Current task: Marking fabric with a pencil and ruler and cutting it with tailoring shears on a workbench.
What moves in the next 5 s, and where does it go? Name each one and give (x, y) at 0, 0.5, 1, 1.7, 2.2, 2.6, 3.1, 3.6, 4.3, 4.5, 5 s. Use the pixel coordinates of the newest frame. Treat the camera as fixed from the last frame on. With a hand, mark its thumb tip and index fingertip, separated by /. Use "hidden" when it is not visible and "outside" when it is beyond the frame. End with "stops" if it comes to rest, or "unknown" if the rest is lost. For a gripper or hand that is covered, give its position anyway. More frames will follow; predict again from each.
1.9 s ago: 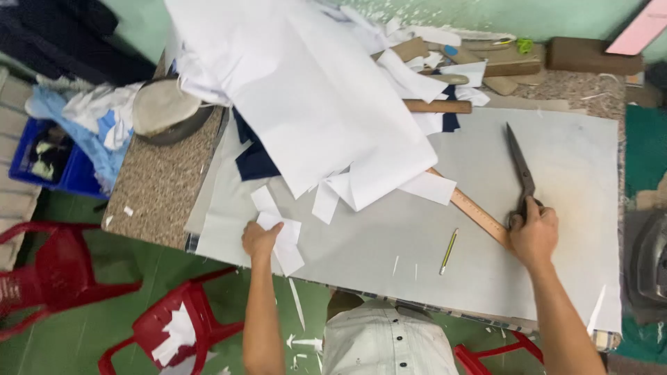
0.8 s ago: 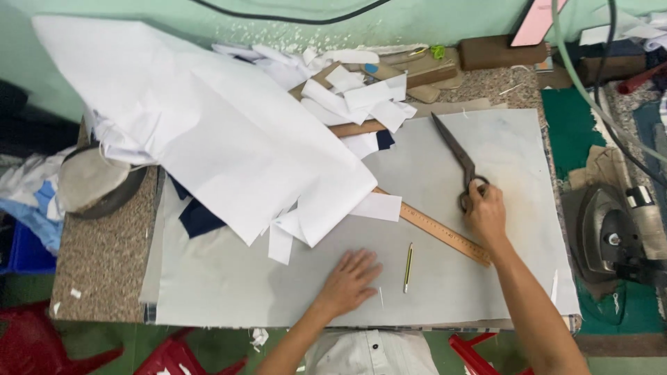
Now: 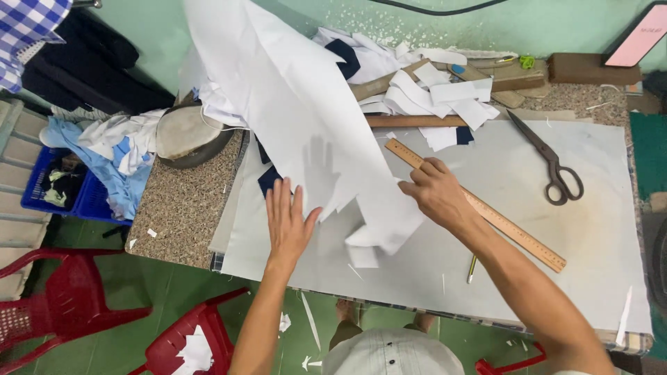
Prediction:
large white fabric sheet: (302, 115) (445, 144) (326, 124) (318, 179) (329, 165) (321, 174) (302, 162) (324, 173) stops
wooden ruler with printed scale: (477, 205) (477, 205) (477, 205) (477, 205) (477, 205) (477, 205) (477, 205) (477, 205) (535, 211) (522, 212) (497, 248)
yellow and black pencil: (472, 265) (472, 265) (472, 265) (472, 265) (472, 265) (472, 265) (472, 265) (530, 267) (573, 232) (574, 247) (534, 312)
left hand: (319, 207)/(298, 187) (398, 168)/(396, 150) (235, 106)/(225, 97) (271, 255)/(274, 244) (294, 226)/(288, 200) (269, 184)/(261, 176) (336, 243)/(315, 222) (332, 248)/(316, 226) (437, 309)/(427, 278) (439, 319)/(436, 291) (444, 254)/(439, 250)
right hand: (418, 186)/(404, 183) (636, 164)/(631, 144) (494, 204)/(524, 189) (405, 236)/(421, 217) (406, 228)/(421, 209) (402, 212)/(421, 197) (384, 223)/(401, 204) (488, 285)/(507, 272) (519, 243)/(545, 233) (524, 264)/(553, 261) (481, 325)/(482, 311)

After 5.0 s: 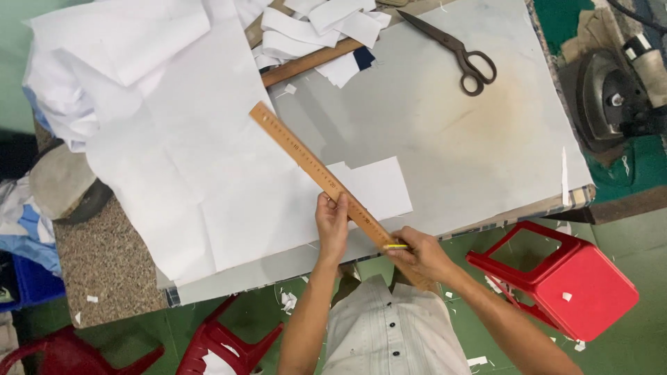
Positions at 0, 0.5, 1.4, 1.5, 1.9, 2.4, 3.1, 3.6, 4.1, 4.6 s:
wooden ruler with printed scale: (344, 198) (371, 206) (370, 207) (371, 207) (361, 208) (367, 217) (367, 215) (369, 214) (334, 257) (347, 286)
yellow and black pencil: (397, 247) (421, 167) (393, 204) (413, 192) (408, 167) (375, 153) (371, 154) (374, 180) (426, 174) (420, 176)
left hand: (342, 197)/(341, 192) (371, 186)/(364, 199) (368, 188)/(363, 199) (367, 190)/(364, 201) (358, 199)/(357, 204) (364, 200)/(361, 211) (364, 200)/(362, 213) (364, 201)/(361, 212) (328, 253)/(322, 241) (345, 277)/(331, 267)
right hand: (389, 252)/(390, 239) (420, 184)/(418, 170) (393, 216)/(392, 219) (409, 210)/(408, 216) (409, 177)/(406, 175) (376, 168)/(374, 164) (374, 169)/(371, 165) (378, 192)/(376, 191) (431, 177)/(429, 173) (432, 178)/(428, 165)

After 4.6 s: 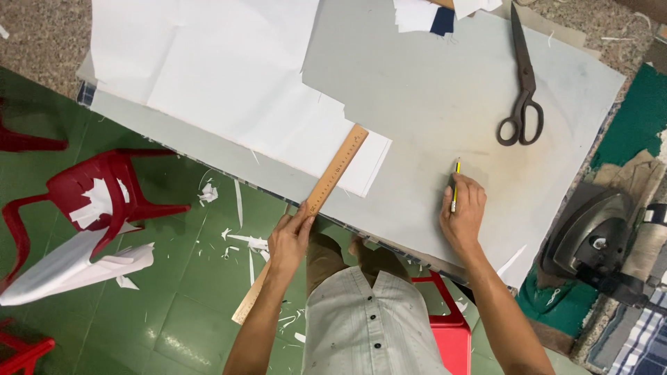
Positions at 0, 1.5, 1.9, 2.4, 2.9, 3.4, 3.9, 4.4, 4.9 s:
wooden ruler with printed scale: (300, 223) (276, 173) (267, 168) (263, 168) (271, 167) (269, 168) (273, 168) (278, 171) (127, 182)
yellow and black pencil: (455, 185) (419, 175) (372, 180) (365, 179) (366, 175) (367, 177) (263, 146) (358, 184) (429, 183)
left hand: (310, 219)/(303, 202) (262, 166)/(270, 174) (257, 165)/(263, 172) (256, 167)/(262, 171) (264, 165)/(272, 170) (263, 166)/(270, 172) (271, 167)/(276, 171) (274, 168)/(280, 174) (143, 189)/(142, 173)
right hand: (448, 188)/(455, 174) (412, 168)/(410, 164) (364, 176)/(367, 181) (354, 177)/(358, 180) (357, 176)/(360, 176) (356, 179)/(361, 181) (258, 154)/(275, 153) (347, 187)/(349, 185) (417, 178)/(417, 179)

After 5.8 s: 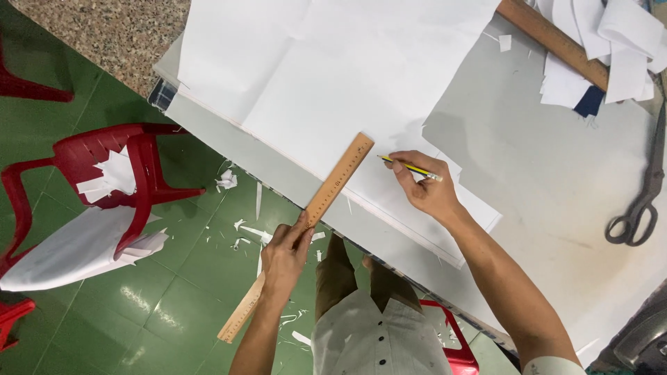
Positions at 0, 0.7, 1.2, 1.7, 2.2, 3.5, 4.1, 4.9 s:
wooden ruler with printed scale: (297, 235) (298, 235) (298, 232) (302, 234) (356, 276) (363, 237) (382, 219) (383, 223)
yellow and black pencil: (412, 168) (405, 148) (404, 147) (415, 147) (534, 223) (520, 298) (457, 336) (416, 312)
left hand: (311, 231)/(305, 211) (311, 231)/(303, 211) (312, 229)/(306, 210) (315, 231)/(308, 211) (369, 272)/(365, 253) (370, 247)/(392, 239) (381, 227)/(403, 227) (381, 225)/(401, 226)
right hand: (394, 164)/(390, 158) (387, 146)/(386, 144) (386, 146)/(386, 145) (399, 145)/(396, 142) (518, 216)/(511, 210) (518, 289)/(511, 278) (458, 324)/(456, 315) (418, 301)/(416, 292)

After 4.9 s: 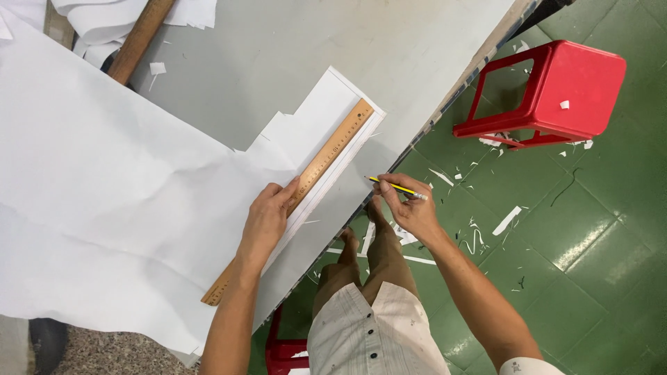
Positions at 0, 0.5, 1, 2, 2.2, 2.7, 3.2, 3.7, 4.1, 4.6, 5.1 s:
wooden ruler with printed scale: (289, 201) (299, 189) (298, 193) (296, 185) (256, 171) (255, 160) (255, 161) (255, 161) (261, 158) stops
yellow and black pencil: (396, 187) (349, 218) (327, 219) (323, 215) (322, 215) (323, 216) (323, 216) (323, 217) (310, 205) (291, 182) (292, 179)
left hand: (291, 203)/(300, 180) (302, 187)/(293, 185) (301, 192)/(292, 189) (298, 186)/(291, 184) (260, 167)/(261, 155) (252, 160)/(265, 140) (252, 158)/(266, 141) (255, 158)/(265, 141) (261, 154)/(257, 155) (260, 157)/(257, 158) (259, 159)/(259, 155)
right hand: (382, 184)/(378, 179) (334, 216)/(330, 211) (316, 216)/(315, 213) (311, 213)/(312, 208) (310, 215)/(310, 209) (312, 216)/(311, 210) (314, 216)/(313, 210) (313, 219)/(312, 211) (298, 205)/(297, 199) (280, 181)/(278, 177) (279, 179)/(280, 175)

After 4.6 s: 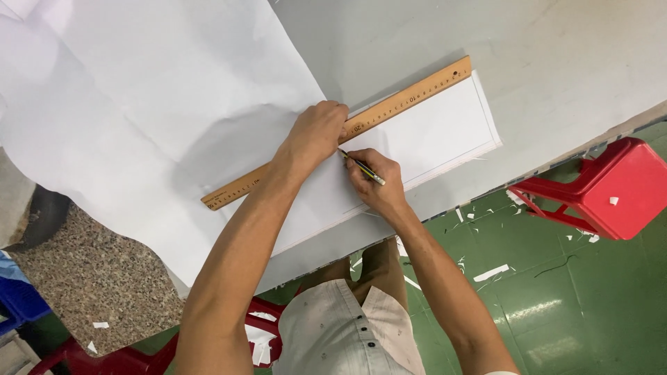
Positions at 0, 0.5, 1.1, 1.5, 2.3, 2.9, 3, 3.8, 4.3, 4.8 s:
wooden ruler with printed scale: (338, 133) (339, 132) (331, 111) (274, 212) (322, 241) (320, 241) (321, 240) (384, 263) (410, 260) (410, 260)
yellow and black pencil: (362, 167) (363, 165) (361, 157) (332, 151) (305, 152) (346, 240) (372, 212) (461, 87) (423, 111) (419, 108)
left hand: (337, 130)/(335, 130) (334, 132)/(337, 128) (321, 116)/(323, 111) (280, 233)/(264, 215) (326, 241)/(311, 229) (324, 238)/(307, 226) (326, 239)/(309, 226) (393, 246)/(371, 231) (417, 235)/(394, 226) (418, 235)/(394, 226)
right hand: (351, 162)/(350, 158) (351, 159)/(351, 156) (350, 156)/(351, 151) (322, 155)/(323, 151) (298, 156)/(299, 153) (341, 244)/(335, 239) (360, 216)/(356, 212) (437, 99)/(436, 96) (407, 127)/(406, 124) (403, 128)/(403, 124)

